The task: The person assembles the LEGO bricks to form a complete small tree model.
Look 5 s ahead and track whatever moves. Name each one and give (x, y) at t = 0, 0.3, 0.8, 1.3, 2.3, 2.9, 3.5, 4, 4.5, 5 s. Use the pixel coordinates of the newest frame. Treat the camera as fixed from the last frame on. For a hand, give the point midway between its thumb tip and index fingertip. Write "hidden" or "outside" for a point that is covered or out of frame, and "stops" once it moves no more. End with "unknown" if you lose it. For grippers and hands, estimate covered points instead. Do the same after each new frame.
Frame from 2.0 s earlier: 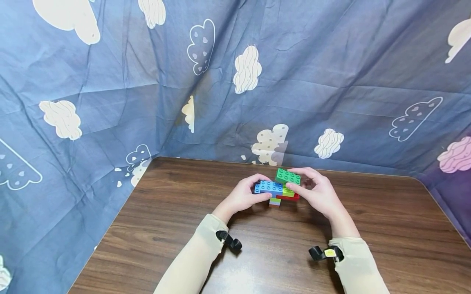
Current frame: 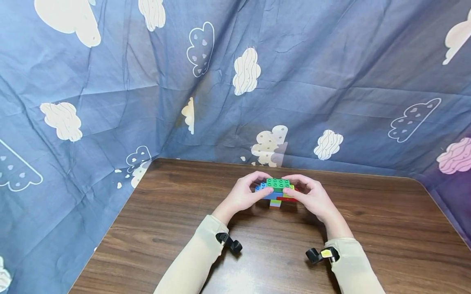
left hand: (279, 184) (279, 185) (279, 185) (279, 186) (280, 187) (279, 186) (278, 186) (278, 186) (275, 183) (254, 171)

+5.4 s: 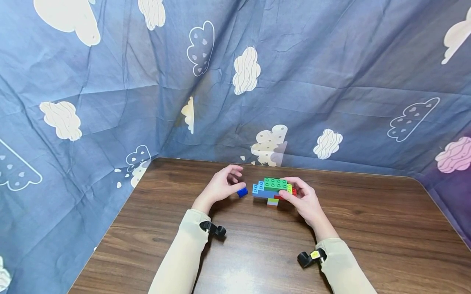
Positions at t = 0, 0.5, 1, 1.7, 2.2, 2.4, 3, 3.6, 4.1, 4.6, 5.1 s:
small dark blue LEGO brick: (242, 191) (242, 189) (241, 190) (240, 189) (240, 189) (240, 188) (240, 185) (241, 175) (249, 164) (268, 174) (274, 179)
left hand: (251, 177) (251, 183) (251, 188) (249, 190) (250, 189) (250, 189) (250, 186) (249, 175) (258, 164) (277, 174) (283, 179)

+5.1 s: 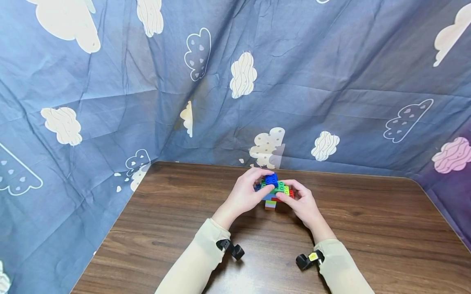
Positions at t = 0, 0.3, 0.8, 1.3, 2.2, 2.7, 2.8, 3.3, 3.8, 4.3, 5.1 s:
left hand: (281, 180) (282, 182) (283, 183) (283, 183) (283, 184) (283, 184) (283, 185) (271, 188) (269, 187) (268, 187) (266, 193)

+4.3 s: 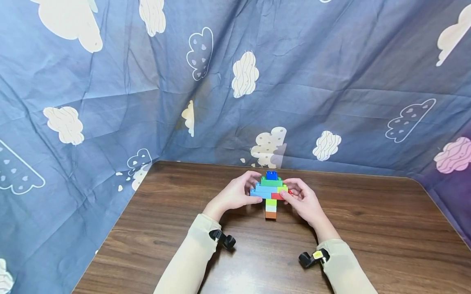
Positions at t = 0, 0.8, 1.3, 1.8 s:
right hand: (289, 187) (289, 195) stops

